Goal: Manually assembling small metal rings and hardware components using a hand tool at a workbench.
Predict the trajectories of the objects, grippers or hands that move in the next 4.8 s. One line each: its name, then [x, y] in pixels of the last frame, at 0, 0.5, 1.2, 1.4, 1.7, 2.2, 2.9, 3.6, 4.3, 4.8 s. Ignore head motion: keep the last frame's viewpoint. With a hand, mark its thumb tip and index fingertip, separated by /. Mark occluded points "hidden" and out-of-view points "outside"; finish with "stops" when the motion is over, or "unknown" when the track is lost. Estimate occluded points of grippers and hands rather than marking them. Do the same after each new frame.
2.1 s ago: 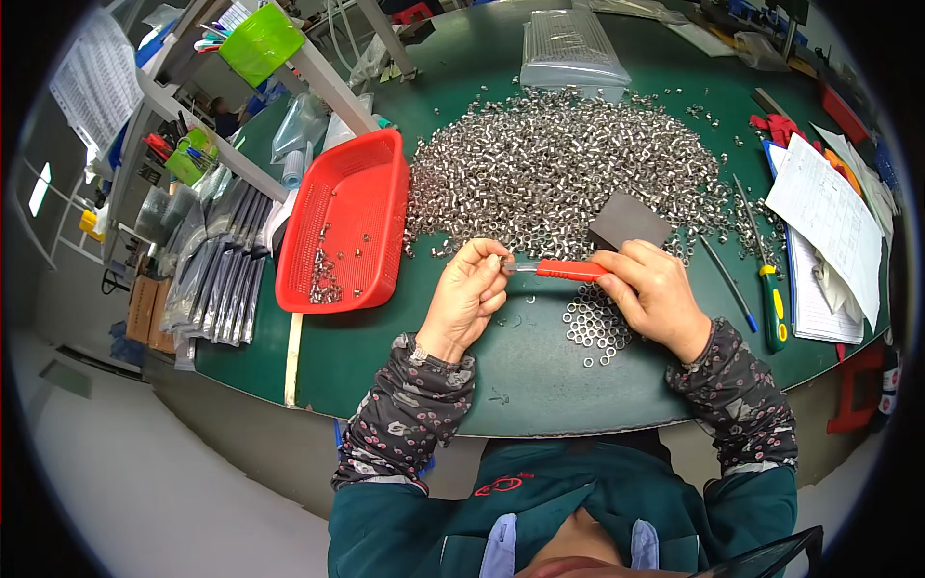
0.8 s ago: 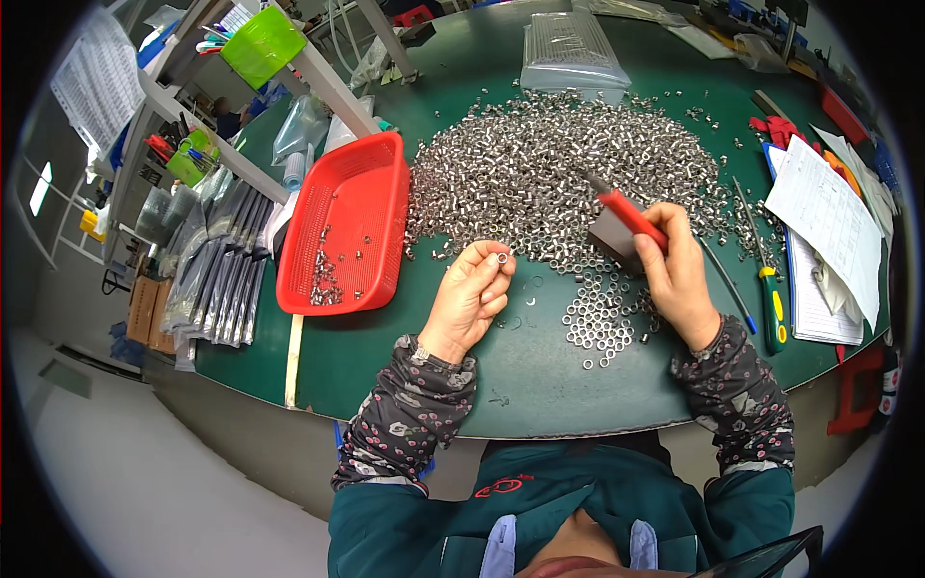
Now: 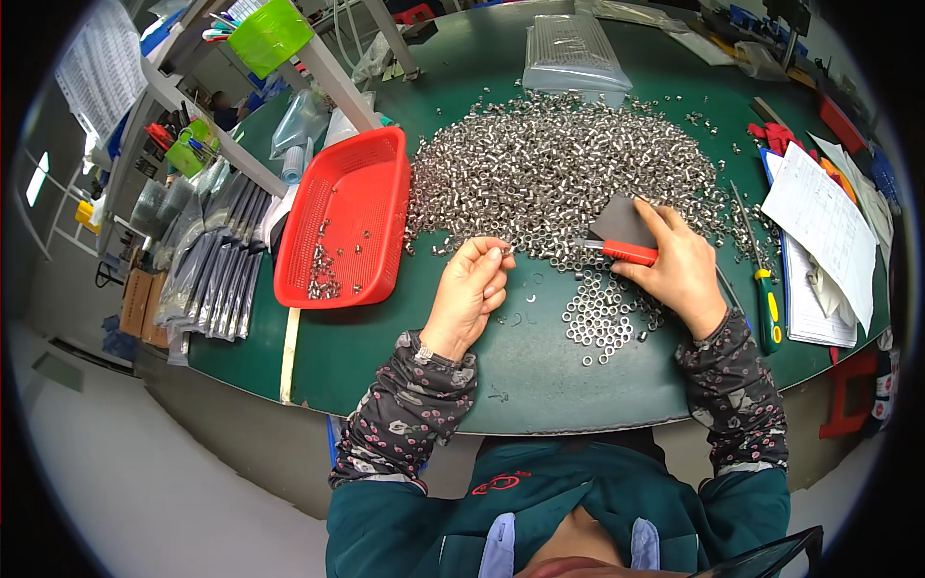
red utility knife: [627, 251] [608, 281] [596, 259] [620, 243] [625, 238] [620, 239] [619, 240] [615, 247] [618, 250] [598, 267]
dark gray block: [622, 224] [584, 228] [586, 218] [613, 208] [617, 205] [618, 209] [615, 203] [615, 215] [616, 217] [626, 222]
small metal ring: [504, 251] [533, 271] [539, 277] [530, 264] [525, 263] stops
left hand: [495, 250]/[502, 247] [521, 264]/[530, 264] [530, 273]/[538, 270] [519, 263]/[527, 262] [514, 262]/[522, 260] [516, 262]/[520, 256] [512, 256]/[522, 254] stops
right hand: [622, 267]/[641, 201] [605, 275]/[601, 216] [604, 266]/[599, 205] [617, 253]/[625, 197] [624, 247]/[635, 196] [623, 249]/[631, 201] [626, 247]/[629, 193] [623, 259]/[625, 205] [623, 259]/[629, 205] [595, 283]/[616, 273]

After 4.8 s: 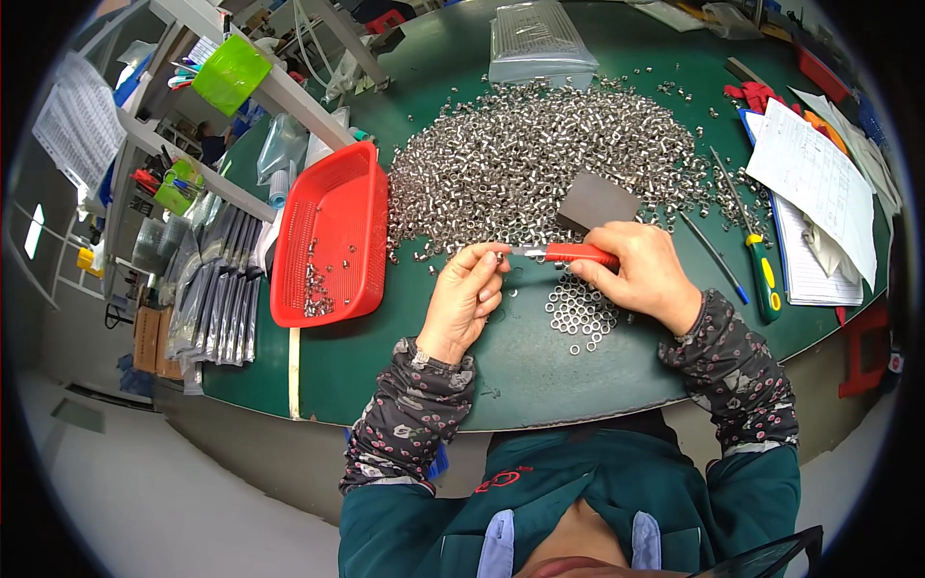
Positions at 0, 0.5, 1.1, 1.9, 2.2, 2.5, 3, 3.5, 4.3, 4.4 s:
left hand: [487, 254]/[502, 248] [496, 258]/[510, 253] [494, 257]/[509, 258] [484, 253]/[504, 252] [486, 254]/[499, 243] [484, 254]/[497, 252] [491, 253]/[497, 265] [541, 319]/[540, 302] [480, 256]/[491, 250] [481, 255]/[493, 252]
right hand: [575, 270]/[597, 257] [571, 280]/[599, 273] [575, 276]/[598, 266] [577, 267]/[599, 255] [576, 267]/[600, 256] [573, 276]/[598, 265] [582, 252]/[606, 245] [583, 255]/[602, 242] [572, 276]/[595, 268] [572, 277]/[595, 269]

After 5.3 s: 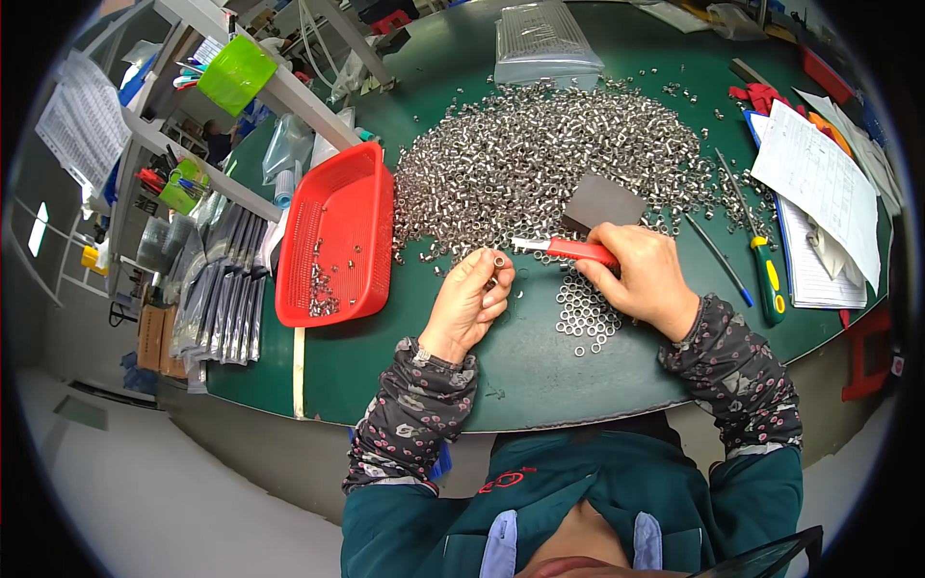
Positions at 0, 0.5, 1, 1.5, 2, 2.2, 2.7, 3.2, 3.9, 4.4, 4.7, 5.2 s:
red utility knife: [578, 250] [576, 254] [570, 266] [578, 251] [571, 266] [570, 268] [567, 270] [566, 269] [565, 270] [564, 271] [564, 276] [563, 282]
small metal ring: [499, 262] [501, 260] [504, 264] [503, 259] [506, 262] [508, 266] [507, 268] [504, 269] [503, 271] [502, 275] [501, 284] [504, 297]
left hand: [485, 249]/[501, 265] [489, 255]/[507, 245] [489, 257]/[503, 255] [491, 258]/[504, 249] [493, 258]/[503, 251] [494, 259]/[504, 255] [493, 256]/[505, 261] [491, 254]/[504, 262] [489, 251]/[503, 267] [491, 252]/[502, 273] [495, 259]/[500, 284] [506, 276]/[500, 301]
right hand: [580, 264]/[601, 252] [579, 271]/[600, 256] [576, 281]/[596, 267] [579, 268]/[603, 255] [575, 280]/[600, 273] [574, 283]/[599, 277] [573, 284]/[596, 276] [573, 281]/[594, 274] [573, 283]/[590, 273] [573, 285]/[591, 275] [574, 288]/[592, 276] [579, 293]/[593, 275]

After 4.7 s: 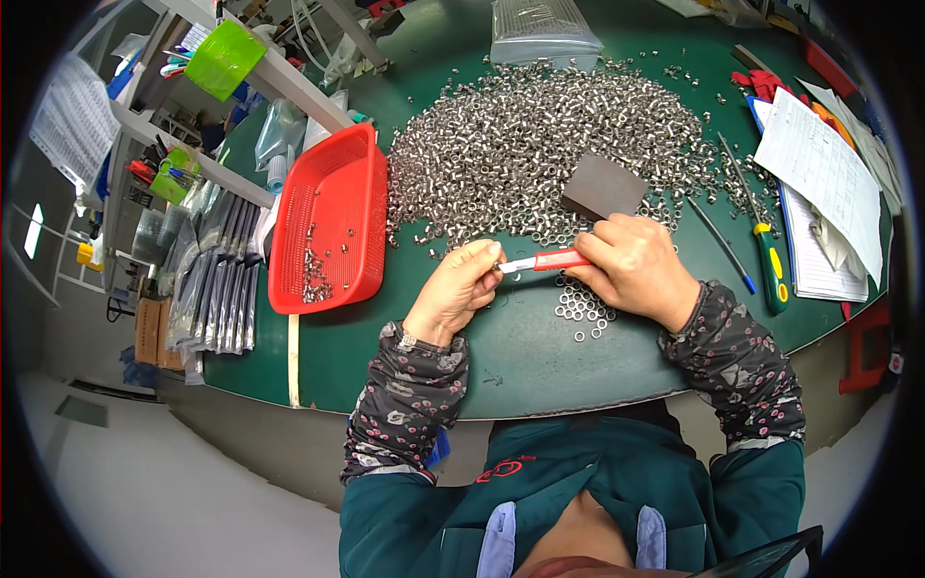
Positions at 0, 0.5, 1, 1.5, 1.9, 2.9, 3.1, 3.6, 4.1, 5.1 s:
small metal ring: [497, 267] [501, 281] [506, 291] [510, 296] [494, 244] stops
left hand: [491, 242]/[496, 267] [503, 259]/[497, 284] [515, 272]/[508, 294] [521, 276]/[512, 298] [488, 242]/[498, 248] stops
right hand: [573, 271]/[592, 259] [579, 276]/[593, 258] [581, 276]/[587, 250] [583, 266]/[583, 242] [587, 263]/[598, 241] [571, 265]/[592, 256] [571, 261]/[589, 251] [575, 260]/[591, 246] [579, 256]/[588, 236] [571, 261]/[591, 251]

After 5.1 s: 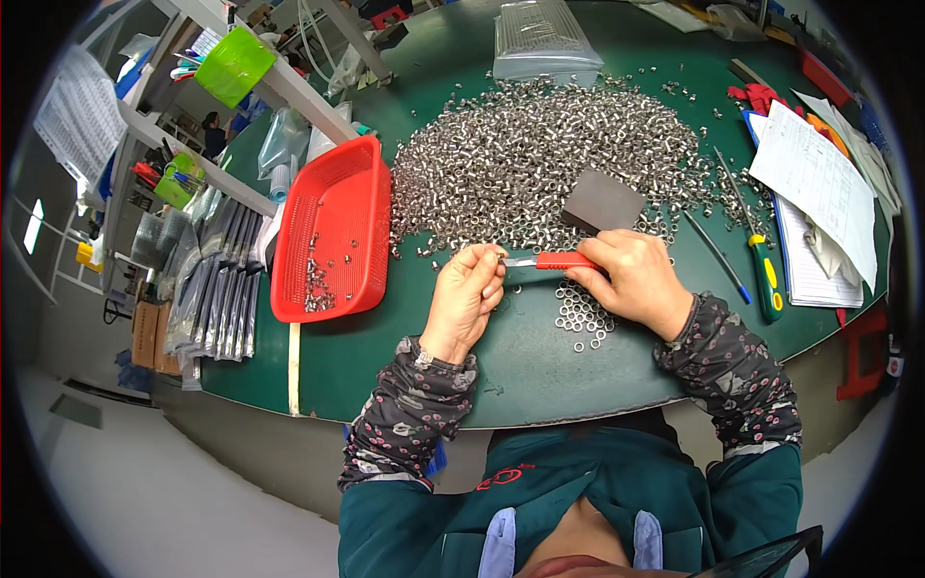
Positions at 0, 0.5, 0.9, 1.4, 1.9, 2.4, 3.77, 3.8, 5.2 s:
red utility knife: [565, 260] [565, 257] [577, 242] [581, 231] [581, 229] [581, 239] [571, 259] stops
small metal ring: hidden hidden hidden hidden [544, 270] [497, 253] [506, 256] stops
left hand: [488, 253]/[500, 253] [487, 251]/[500, 253] [486, 250]/[500, 258] [548, 304]/[544, 287] [541, 273]/[539, 270] [484, 252]/[489, 245] [492, 253]/[503, 244] [493, 253]/[504, 245] [493, 250]/[506, 257]
right hand: [571, 274]/[590, 264] [576, 270]/[594, 258] [585, 258]/[600, 243] [590, 247]/[606, 232] [591, 245]/[607, 232] [588, 253]/[608, 241] [576, 273]/[599, 264] [576, 273]/[599, 265] [582, 274]/[596, 258]

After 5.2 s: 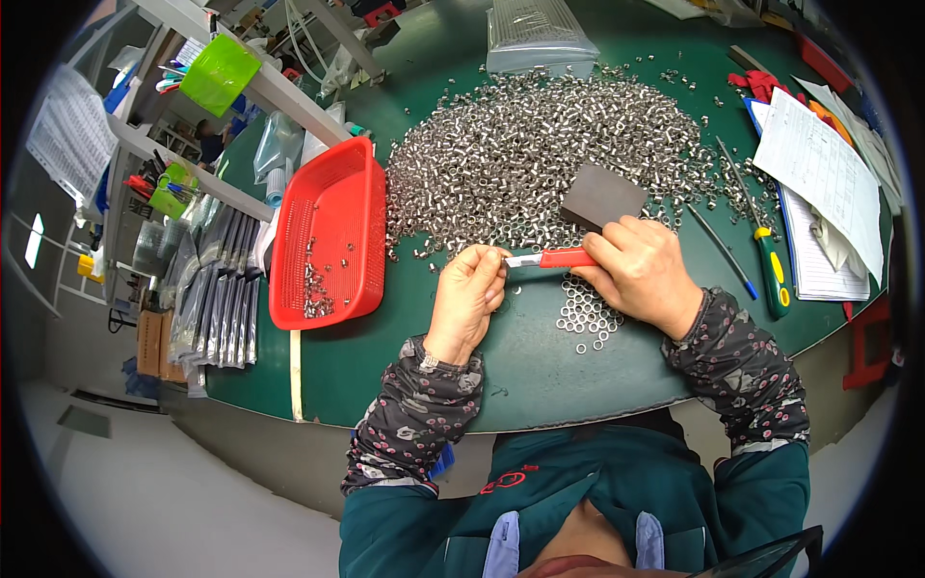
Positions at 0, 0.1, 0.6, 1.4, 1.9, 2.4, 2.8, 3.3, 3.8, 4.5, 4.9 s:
small metal ring: [504, 262] [505, 262] [503, 266] [508, 286] [494, 251] [505, 261] [501, 256] [475, 239] [493, 249] [496, 257] [494, 261]
left hand: [491, 249]/[505, 256] [492, 249]/[506, 258] [491, 245]/[503, 266] [508, 265]/[511, 289] [481, 249]/[488, 242] [490, 256]/[495, 249] [486, 253]/[494, 248] [464, 238]/[472, 231] [480, 248]/[486, 241] [483, 247]/[498, 251] [478, 243]/[498, 267]

